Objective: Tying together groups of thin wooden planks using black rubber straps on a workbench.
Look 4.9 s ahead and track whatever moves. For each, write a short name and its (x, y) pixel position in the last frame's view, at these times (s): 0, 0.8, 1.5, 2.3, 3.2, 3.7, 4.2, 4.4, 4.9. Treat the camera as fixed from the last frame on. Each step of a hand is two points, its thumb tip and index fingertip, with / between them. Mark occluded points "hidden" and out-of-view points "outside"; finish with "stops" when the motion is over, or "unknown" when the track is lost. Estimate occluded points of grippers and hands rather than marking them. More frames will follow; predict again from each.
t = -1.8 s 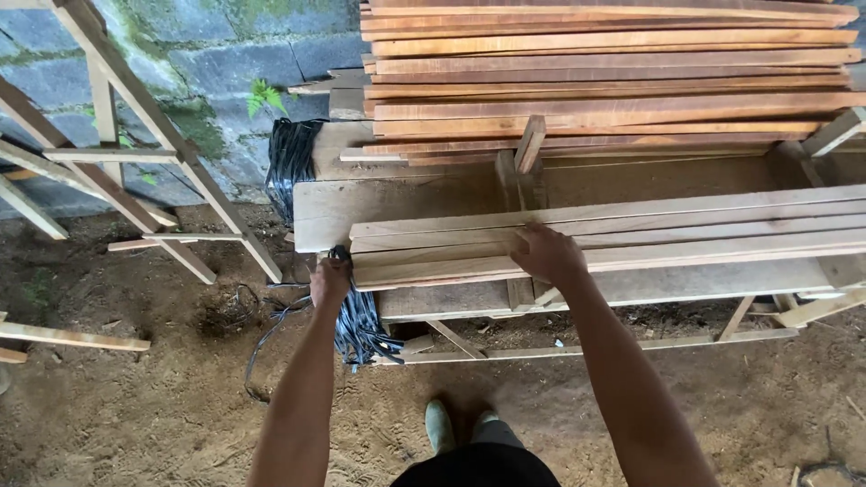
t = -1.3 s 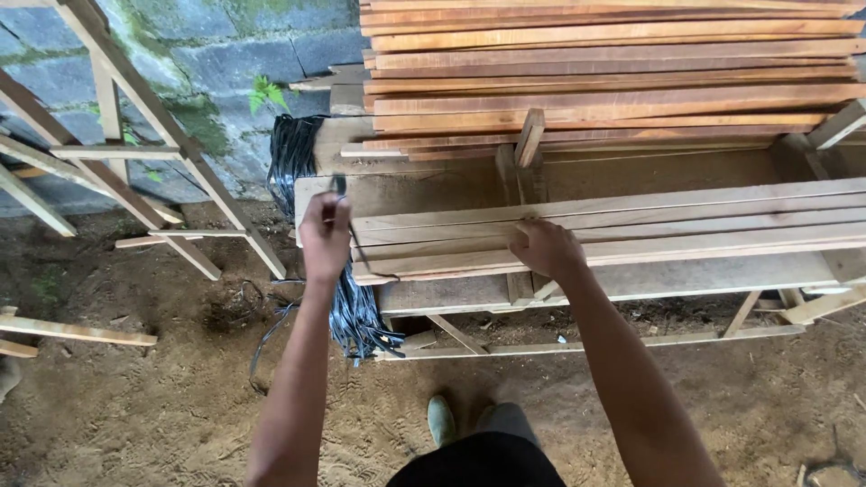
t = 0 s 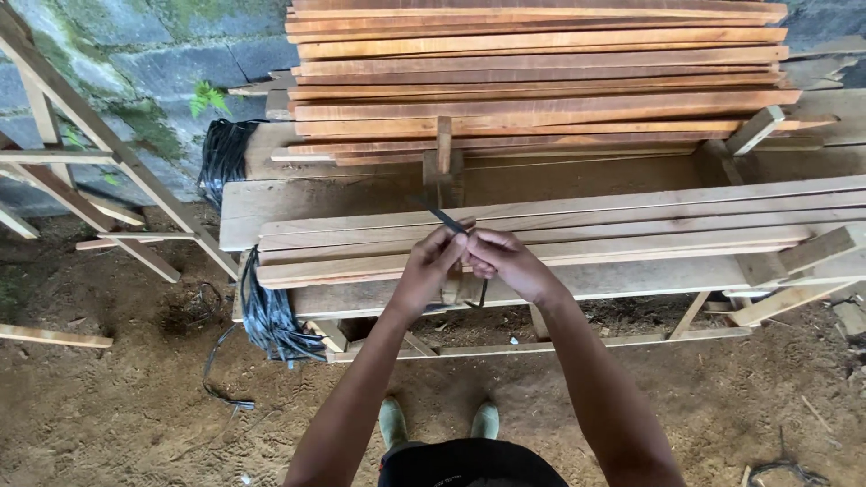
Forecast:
black rubber strap: (463, 235) (469, 208) (523, 220) (539, 213) (581, 208) (478, 195) (470, 193) stops
left hand: (466, 236)/(475, 239) (434, 195)/(440, 194) (497, 216)/(495, 220) (462, 194)/(467, 194) (529, 214)/(532, 223) (436, 177)/(448, 182) (412, 181)/(423, 186) (410, 184)/(424, 192) (407, 187)/(419, 187)
right hand: (471, 237)/(467, 256) (594, 240)/(589, 250) (559, 225)/(564, 197) (574, 230)/(567, 231) (565, 208)/(563, 209) (547, 219)/(544, 231) (589, 212)/(581, 216) (601, 208)/(594, 210) (616, 202)/(607, 200)

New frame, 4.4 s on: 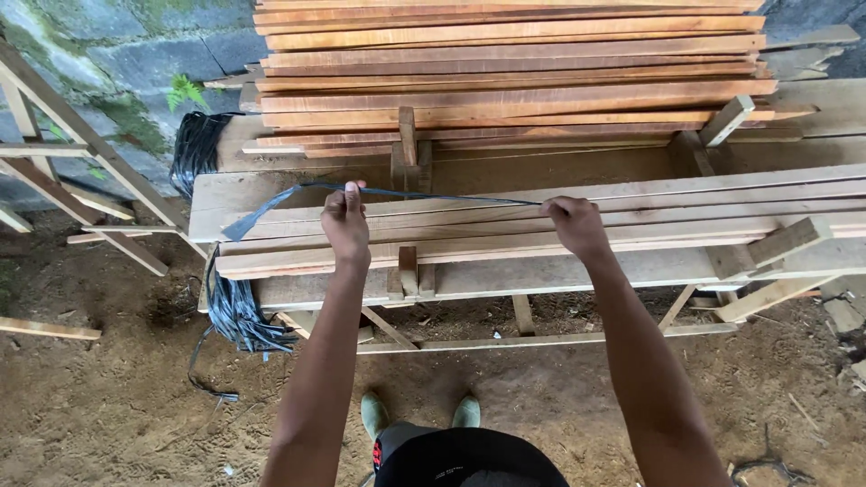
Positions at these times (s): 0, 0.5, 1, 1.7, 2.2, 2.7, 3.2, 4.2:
black rubber strap: (413, 195) (415, 192) (411, 193) (452, 185) (455, 179) (506, 149) (552, 158) (475, 287)
left hand: (347, 184)/(362, 191) (344, 186)/(359, 186) (336, 189)/(350, 187) (421, 182)/(423, 181) (417, 172)/(419, 177) (422, 159)/(424, 162) (446, 168)/(454, 177) (456, 275)/(463, 283)
right hand: (546, 208)/(540, 210) (567, 201)/(560, 199) (579, 197)/(571, 197) (437, 186)/(446, 152) (431, 175)/(427, 168) (493, 150)/(495, 147) (530, 150)/(529, 147) (494, 202)/(495, 205)

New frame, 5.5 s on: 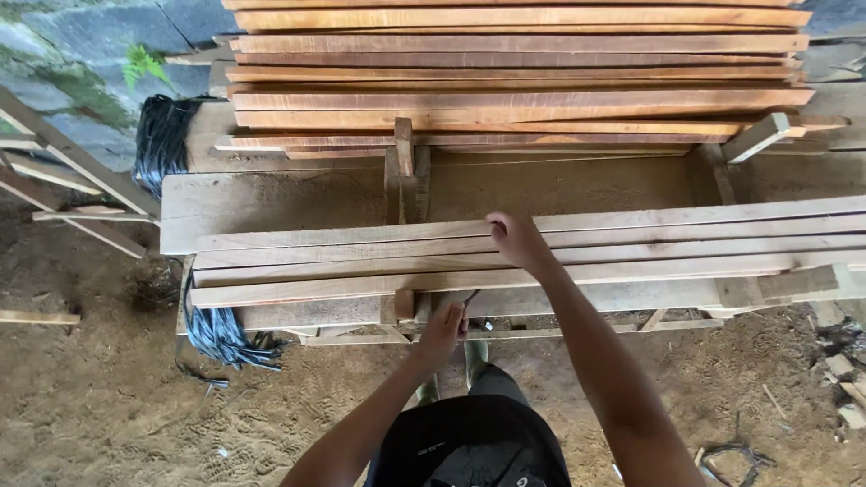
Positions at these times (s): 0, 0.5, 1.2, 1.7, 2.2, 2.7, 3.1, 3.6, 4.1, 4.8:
black rubber strap: (472, 296) (480, 261) (452, 253) (453, 227) (453, 246) (457, 243) (459, 244) (458, 247) (457, 241) (458, 238)
left hand: (458, 303)/(464, 317) (442, 301)/(443, 320) (412, 205)/(425, 221) (437, 180)/(459, 177) (456, 210)/(454, 204) (464, 212)/(457, 213) (465, 220)/(457, 213) (465, 215)/(459, 212) (454, 209)/(456, 207) (462, 207)/(451, 206)
right hand: (491, 229)/(484, 219) (492, 241)/(473, 239) (470, 195)/(466, 200) (463, 191)/(460, 200) (464, 202)/(477, 213) (464, 186)/(463, 194) (474, 174)/(473, 191) (462, 202)/(449, 191) (467, 183)/(460, 187) (465, 186)/(463, 181)

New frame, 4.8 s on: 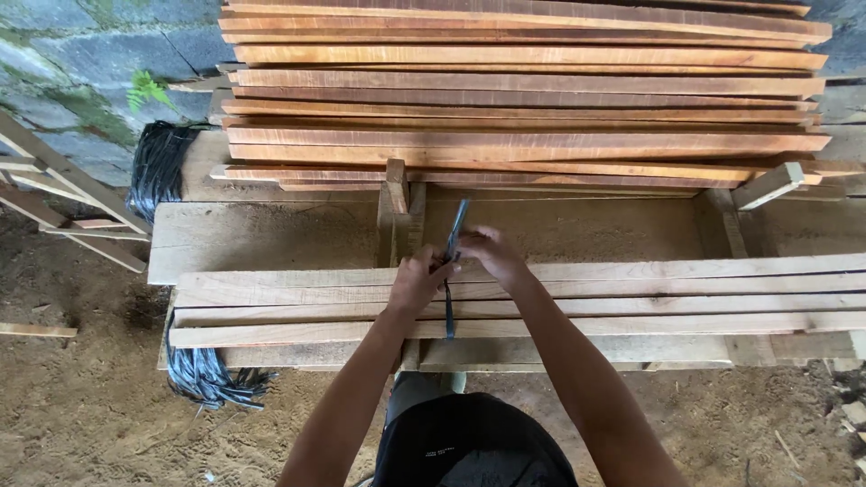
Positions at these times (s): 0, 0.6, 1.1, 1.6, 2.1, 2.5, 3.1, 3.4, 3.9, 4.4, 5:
left hand: (452, 264)/(442, 260) (445, 257)/(444, 268) (455, 267)/(450, 263) (453, 264)/(446, 281) (445, 259)/(446, 282) (437, 255)/(431, 281) (441, 251)/(441, 269) (441, 248)/(442, 261) (435, 246)/(434, 257) (446, 245)/(437, 268) (441, 253)/(433, 272)
right hand: (457, 241)/(456, 233) (457, 256)/(453, 256) (456, 250)/(456, 254) (462, 259)/(468, 264) (460, 259)/(489, 264) (457, 257)/(459, 267) (459, 264)/(454, 255) (455, 252)/(460, 255) (460, 238)/(459, 240) (456, 247)/(455, 242) (455, 241)/(457, 247)

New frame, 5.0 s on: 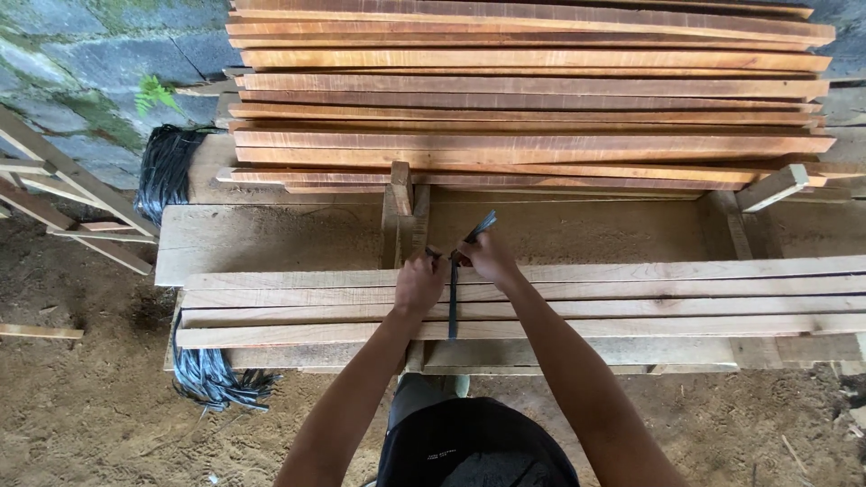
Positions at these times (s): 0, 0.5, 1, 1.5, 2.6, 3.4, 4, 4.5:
left hand: (445, 257)/(437, 275) (443, 258)/(440, 260) (447, 257)/(440, 264) (448, 260)/(444, 267) (445, 257)/(442, 269) (447, 266)/(444, 272) (449, 255)/(452, 253) (428, 264)/(441, 271)

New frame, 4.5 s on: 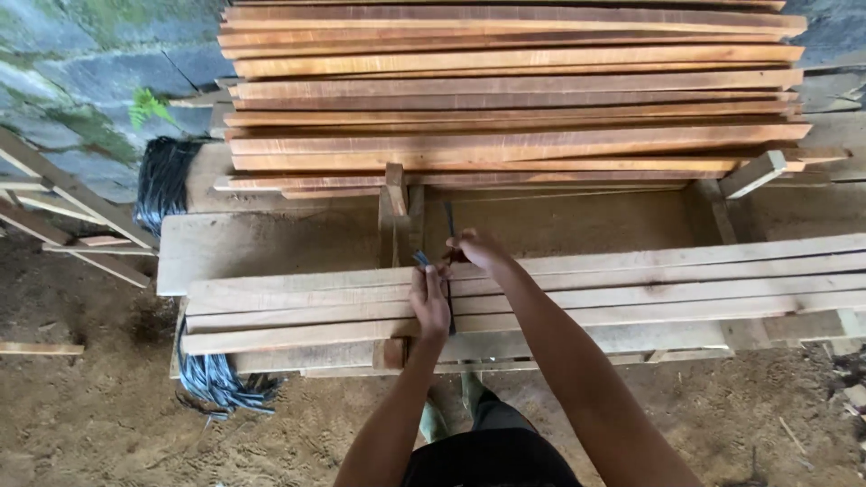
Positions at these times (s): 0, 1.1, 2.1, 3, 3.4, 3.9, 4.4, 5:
black rubber strap: (449, 284) (446, 275) (447, 279) (437, 268) (446, 276) (439, 283) (432, 284) (439, 279)
left hand: (427, 265)/(441, 271) (426, 264)/(438, 281) (444, 277)/(447, 264) (426, 261)/(439, 269) (438, 278)/(448, 289) (433, 282)/(443, 281) (417, 277)/(435, 286) (428, 277)/(440, 290)
right hand: (451, 246)/(451, 248) (449, 210)/(449, 225) (434, 223)/(431, 233) (438, 228)/(440, 238) (440, 215)/(435, 229) (425, 224)/(427, 239) (429, 218)/(426, 234) (430, 212)/(428, 229)

